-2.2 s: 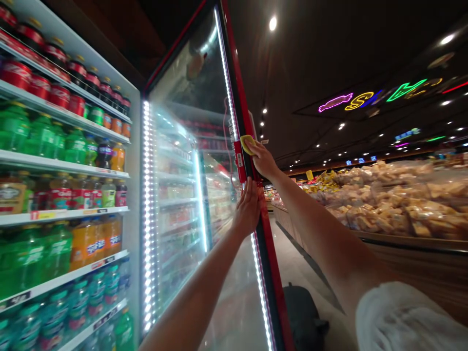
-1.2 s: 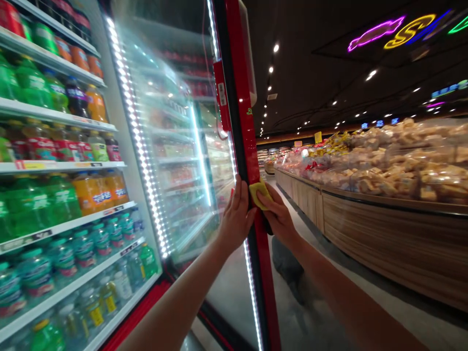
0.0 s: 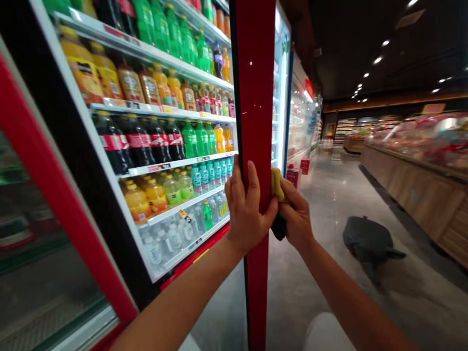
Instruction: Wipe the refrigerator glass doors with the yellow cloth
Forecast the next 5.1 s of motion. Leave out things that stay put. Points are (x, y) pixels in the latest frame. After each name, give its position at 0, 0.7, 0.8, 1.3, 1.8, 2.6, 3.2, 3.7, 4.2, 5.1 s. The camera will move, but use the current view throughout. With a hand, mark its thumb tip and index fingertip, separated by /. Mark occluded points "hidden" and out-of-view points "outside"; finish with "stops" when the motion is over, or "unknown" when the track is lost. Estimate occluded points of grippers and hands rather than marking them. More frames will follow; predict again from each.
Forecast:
yellow cloth with black trim: (277, 193) (152, 194) (151, 195) (137, 196) (146, 203) (174, 253) (179, 267) (176, 245) (159, 238) (157, 250)
red-framed glass refrigerator door: (254, 132) (205, 137) (201, 137) (201, 135) (200, 136) (187, 171) stops
left hand: (276, 197)/(249, 160) (134, 194)/(98, 173) (130, 196)/(97, 177) (120, 199)/(118, 179) (121, 200)/(117, 180) (138, 225)/(139, 207) (146, 258)/(148, 237) (151, 283)/(153, 261) (162, 291)/(160, 272) (167, 301)/(163, 282)
right hand: (276, 202)/(276, 180) (157, 205)/(141, 187) (157, 208)/(140, 191) (143, 205)/(129, 194) (148, 217)/(132, 214) (172, 266)/(167, 268) (177, 282)/(173, 284) (173, 261)/(164, 263) (162, 250)/(148, 253) (160, 264)/(147, 270)

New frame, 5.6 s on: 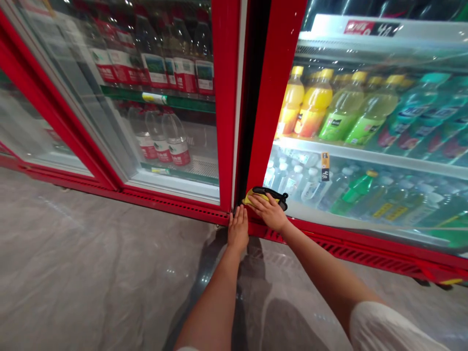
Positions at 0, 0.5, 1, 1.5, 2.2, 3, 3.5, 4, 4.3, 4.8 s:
yellow cloth with black trim: (263, 198) (292, 217) (286, 213) (289, 211) (346, 208) (386, 212) (408, 219) (419, 225) (455, 228) outside
left hand: (240, 228)/(246, 209) (244, 231)/(252, 211) (251, 227)/(259, 208) (257, 228)/(266, 208) (296, 224)/(315, 212) (319, 226)/(340, 217) (337, 227)/(360, 217) (362, 228)/(385, 219) (386, 227)/(413, 225) (423, 229)/(446, 227)
right hand: (258, 212)/(246, 204) (285, 227)/(275, 220) (278, 227)/(269, 220) (281, 224)/(272, 217) (337, 222)/(325, 213) (377, 225)/(364, 215) (396, 231)/(383, 217) (413, 237)/(407, 220) (432, 240)/(443, 218) (450, 232)/outside

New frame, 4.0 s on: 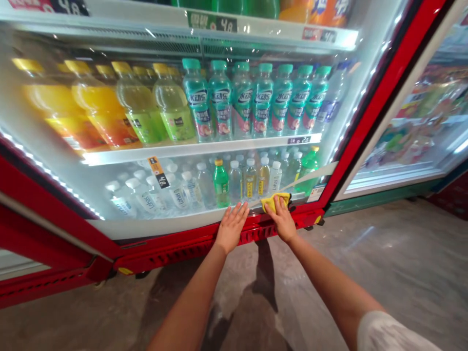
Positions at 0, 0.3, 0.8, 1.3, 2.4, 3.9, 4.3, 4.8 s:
yellow cloth with black trim: (276, 202) (299, 193) (308, 190) (314, 193) (319, 186) (323, 179) (323, 182) (327, 171)
left hand: (235, 227)/(249, 210) (251, 217)/(268, 206) (276, 206)/(289, 197) (278, 202)/(291, 194) (274, 205)/(288, 197) (273, 208)/(284, 195) (272, 209)/(283, 196) (267, 210)/(278, 197)
right hand: (278, 213)/(266, 202) (292, 209)/(290, 189) (298, 198)/(311, 183) (306, 199)/(314, 190) (311, 189)/(319, 180) (310, 185)/(321, 173) (312, 190)/(322, 175) (313, 185)/(327, 165)

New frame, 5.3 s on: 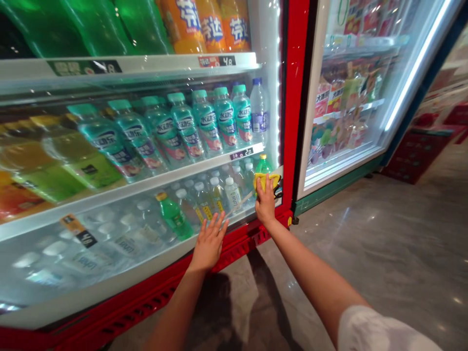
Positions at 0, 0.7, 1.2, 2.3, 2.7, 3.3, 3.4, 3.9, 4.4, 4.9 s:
yellow cloth with black trim: (267, 182) (235, 211) (223, 213) (188, 230) (192, 227) (165, 243) (153, 249) (127, 255) (107, 264) (72, 282)
left hand: (220, 239)/(228, 221) (198, 250)/(208, 229) (182, 262)/(193, 239) (146, 286)/(159, 259) (133, 296)/(149, 267) (108, 311)/(124, 279) (104, 313)/(117, 281) (99, 318)/(99, 291) (82, 332)/(76, 303) (59, 350)/(49, 319)
right hand: (261, 201)/(257, 179) (237, 222)/(219, 219) (222, 227)/(205, 224) (187, 246)/(164, 245) (191, 243)/(169, 244) (154, 263)/(138, 267) (141, 271)/(124, 274) (126, 273)/(100, 279) (115, 281)/(79, 292) (82, 299)/(35, 314)

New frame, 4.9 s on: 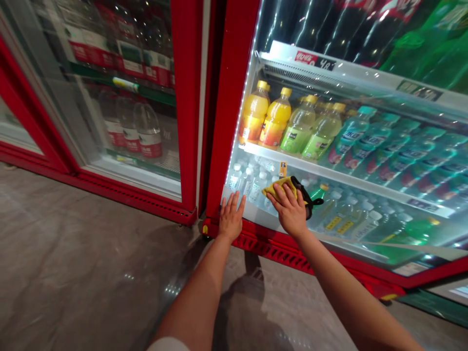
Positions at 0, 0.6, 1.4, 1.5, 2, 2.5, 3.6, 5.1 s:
yellow cloth with black trim: (287, 192) (260, 184) (243, 182) (245, 176) (239, 176) (229, 181) (262, 177) (330, 210)
left hand: (236, 216)/(244, 197) (229, 215)/(231, 193) (216, 214)/(215, 189) (215, 213)/(213, 188) (213, 212)/(212, 188) (210, 211)/(209, 189) (222, 204)/(222, 180) (283, 206)/(292, 185)
right hand: (278, 204)/(267, 193) (252, 199)/(241, 189) (232, 197)/(223, 193) (234, 193)/(223, 186) (229, 191)/(217, 185) (219, 196)/(211, 193) (252, 190)/(239, 181) (321, 219)/(309, 209)

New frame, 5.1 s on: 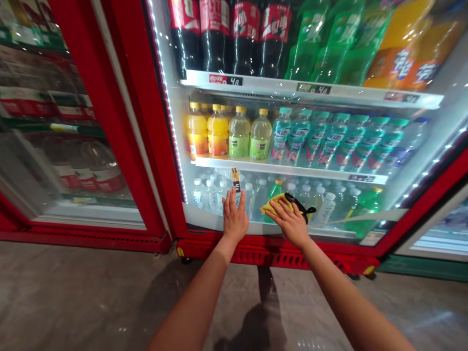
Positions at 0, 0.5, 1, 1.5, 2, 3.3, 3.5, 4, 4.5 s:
yellow cloth with black trim: (284, 206) (301, 202) (312, 202) (326, 195) (358, 193) (399, 196) (397, 205) (409, 209) (427, 195)
left hand: (242, 213)/(243, 191) (259, 211)/(260, 189) (277, 216)/(284, 196) (289, 219)/(301, 201) (300, 220)/(321, 206) (350, 214)/(378, 203) (352, 213)/(381, 202) (351, 209)/(383, 199) (351, 209)/(380, 197)
right hand: (279, 217)/(265, 210) (300, 215)/(285, 205) (313, 217)/(298, 204) (327, 210)/(313, 197) (349, 211)/(345, 191) (381, 208)/(387, 187) (382, 213)/(392, 195) (396, 208)/(420, 198) (409, 202)/(434, 184)

